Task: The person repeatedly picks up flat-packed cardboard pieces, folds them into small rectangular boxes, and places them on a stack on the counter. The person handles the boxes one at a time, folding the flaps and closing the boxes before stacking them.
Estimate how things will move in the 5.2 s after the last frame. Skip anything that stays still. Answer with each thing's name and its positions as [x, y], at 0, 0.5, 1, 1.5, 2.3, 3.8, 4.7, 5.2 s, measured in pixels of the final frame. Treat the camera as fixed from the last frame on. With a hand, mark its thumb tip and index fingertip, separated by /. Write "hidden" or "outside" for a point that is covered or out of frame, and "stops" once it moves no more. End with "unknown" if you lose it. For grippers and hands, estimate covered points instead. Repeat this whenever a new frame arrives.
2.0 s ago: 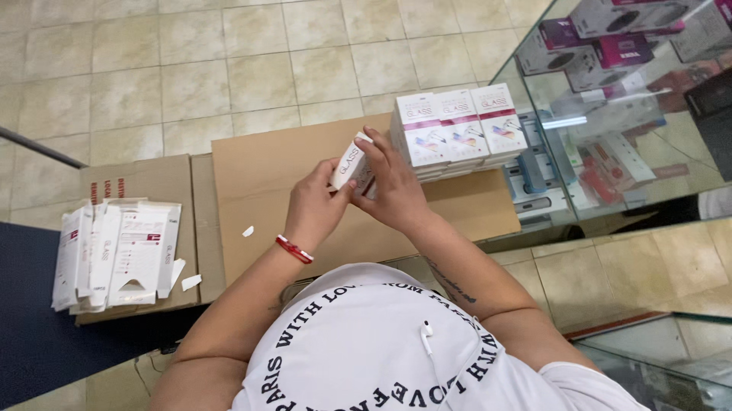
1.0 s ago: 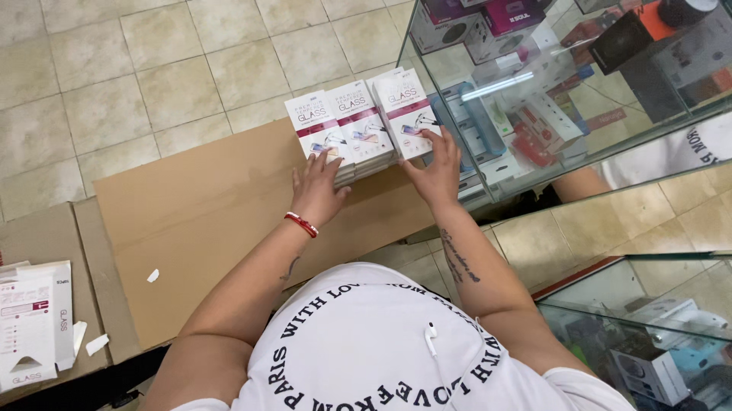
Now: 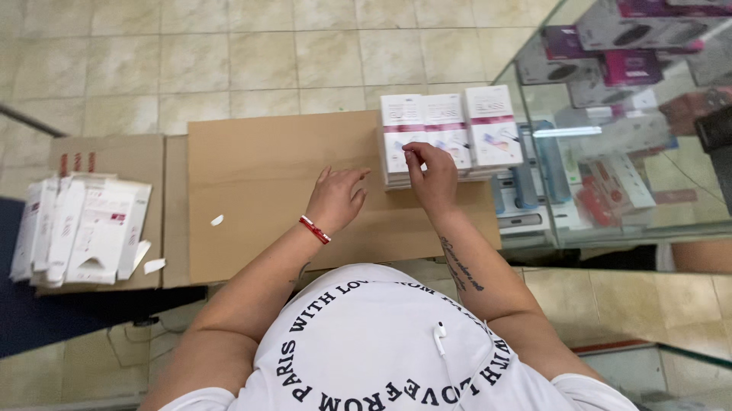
white tempered-glass box: [32, 228] [32, 228] [35, 228] outside [253, 144] [294, 164] [301, 164] [306, 169]
left hand: [363, 191]/[368, 174] [179, 241]/[180, 228] [31, 262]/[17, 248] outside [190, 182]/[183, 146] [264, 165]/[248, 129] [258, 163]/[255, 151] [263, 169]/[260, 154]
right hand: [408, 152]/[403, 150] [209, 191]/[218, 208] [116, 236]/[131, 246] [126, 235]/[134, 242] [241, 169]/[271, 114] [257, 210]/[248, 132] [270, 201]/[257, 139] [281, 205]/[258, 149]

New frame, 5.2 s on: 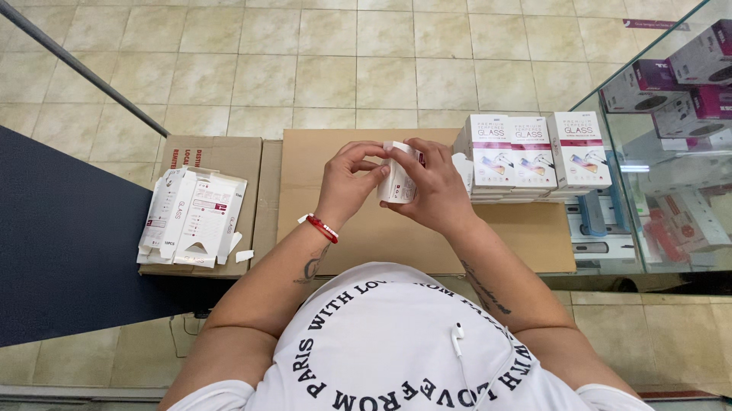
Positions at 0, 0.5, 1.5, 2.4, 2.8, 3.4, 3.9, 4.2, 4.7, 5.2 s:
white tempered-glass box: [409, 174] [426, 159] [413, 144] [408, 165] [401, 171] [402, 165] [401, 167] [397, 170] [402, 163] [407, 162]
left hand: [386, 168]/[386, 154] [372, 149]/[367, 136] [375, 162]/[374, 116] [380, 150]/[373, 129] [392, 158]/[380, 126] [391, 164]/[385, 123] [388, 166]/[383, 127] [395, 174]/[382, 133] [395, 172]/[387, 151] [401, 175]/[395, 148]
right hand: [391, 203]/[389, 149] [399, 188]/[384, 149] [419, 162]/[443, 126] [382, 197]/[386, 152] [390, 200]/[387, 146] [394, 200]/[393, 154] [395, 201]/[392, 158] [390, 207]/[401, 164] [392, 194]/[404, 150] [396, 191]/[408, 143]

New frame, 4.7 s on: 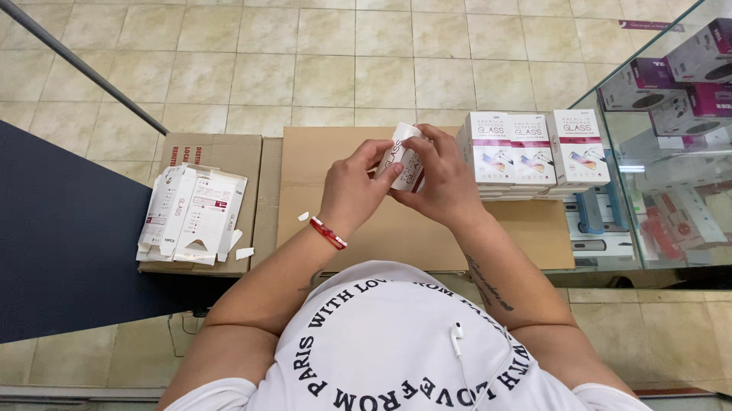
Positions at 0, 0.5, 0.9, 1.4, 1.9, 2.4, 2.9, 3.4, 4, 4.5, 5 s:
white tempered-glass box: [404, 159] [409, 158] [440, 157] [481, 157] [538, 150] [528, 144] [534, 147] stops
white tempered-glass box with red handwriting: [167, 209] [167, 209] [167, 209] [167, 209] [167, 209] [167, 209] [167, 209] [167, 209] [166, 211] [185, 206] [168, 178]
left hand: [398, 167]/[390, 146] [404, 170]/[398, 143] [429, 181]/[434, 142] [460, 139]/[461, 116] [535, 174]/[517, 137] [525, 160]/[516, 140] [510, 161]/[517, 146] [352, 187]/[357, 202] [181, 235]/[153, 223] [182, 229]/[162, 214] [131, 209]/[122, 192]
right hand: [394, 190]/[407, 145] [398, 187]/[411, 138] [425, 182]/[439, 143] [485, 217]/[518, 161] [529, 217]/[564, 170] [579, 188]/[577, 165] [569, 170]/[566, 164] [414, 157]/[412, 173] [247, 208]/[256, 211] [246, 209]/[256, 213] [266, 206]/[273, 209]

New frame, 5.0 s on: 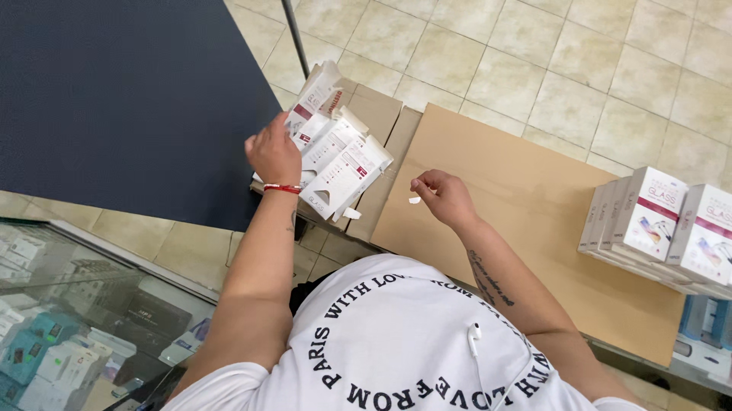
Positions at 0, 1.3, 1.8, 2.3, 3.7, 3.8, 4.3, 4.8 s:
white tempered-glass box with red handwriting: [309, 111] [573, 200] [577, 194] [567, 185] [577, 189] [570, 194] [580, 163] [591, 154]
left hand: [284, 133]/[287, 115] [605, 196]/[636, 162] [617, 183]/[635, 165] [627, 173]/[643, 150] [622, 201]/[627, 187] [607, 215]/[638, 190] [579, 173]/[571, 139] [550, 193]/[532, 143]
right hand: [412, 183]/[414, 187] [615, 228]/[687, 198] outside/[723, 205] [677, 198]/[681, 195] [652, 210]/[654, 209] [634, 210]/[636, 212] [635, 204]/[699, 177] [664, 200]/outside

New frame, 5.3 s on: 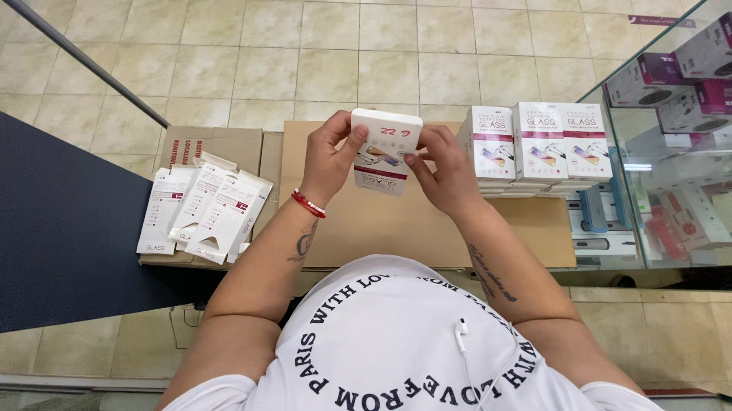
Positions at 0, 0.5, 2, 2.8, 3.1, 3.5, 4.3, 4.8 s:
white tempered-glass box with red handwriting: [384, 152] [402, 142] [413, 158] [414, 154] [417, 151] [446, 146] [609, 145] [594, 134]
left hand: [364, 127]/[369, 126] [364, 141]/[358, 118] [396, 173]/[398, 161] [387, 178]/[383, 135] [375, 143]/[372, 128] [405, 147]/[405, 139] [537, 166]/[542, 142] [528, 185]/[538, 169]
right hand: [405, 155]/[407, 131] [388, 179]/[387, 153] [390, 189]/[404, 149] [392, 181]/[407, 131] [392, 180]/[426, 144] [443, 181]/[497, 159] [586, 194]/[640, 178] [572, 173]/[618, 159]

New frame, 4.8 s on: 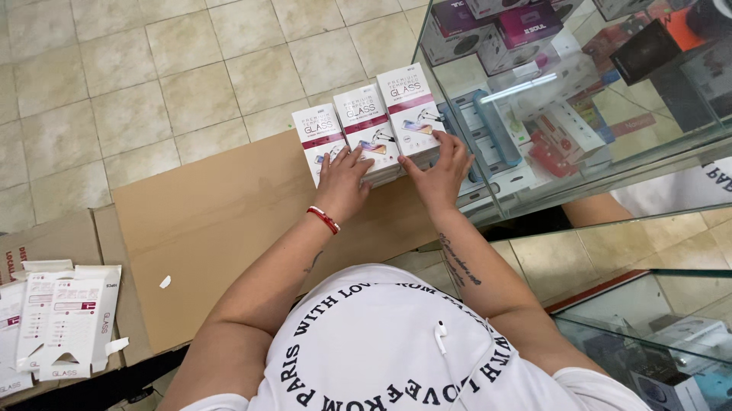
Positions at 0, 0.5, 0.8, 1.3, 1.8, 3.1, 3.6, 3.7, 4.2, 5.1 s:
white tempered-glass box: [78, 323] [78, 323] [78, 323] [80, 317] [87, 307] [82, 250] [135, 219] [158, 211] [184, 232] [164, 242]
left hand: [368, 185]/[373, 164] [328, 188]/[334, 179] [249, 230]/[254, 226] [86, 356]/[31, 341] [91, 352]/[38, 323] [94, 299]/outside [150, 268]/[48, 243] [167, 262]/[65, 232] [89, 264]/[78, 236] [113, 248]/[95, 221]
right hand: [400, 160]/[434, 133] [381, 159]/[384, 151] [280, 195]/[272, 195] [94, 311]/[82, 315] [80, 323]/[71, 324] [120, 278]/[102, 244] [122, 252]/[121, 211] [149, 237]/[151, 203] [204, 229]/[196, 204] [159, 221]/[148, 220]

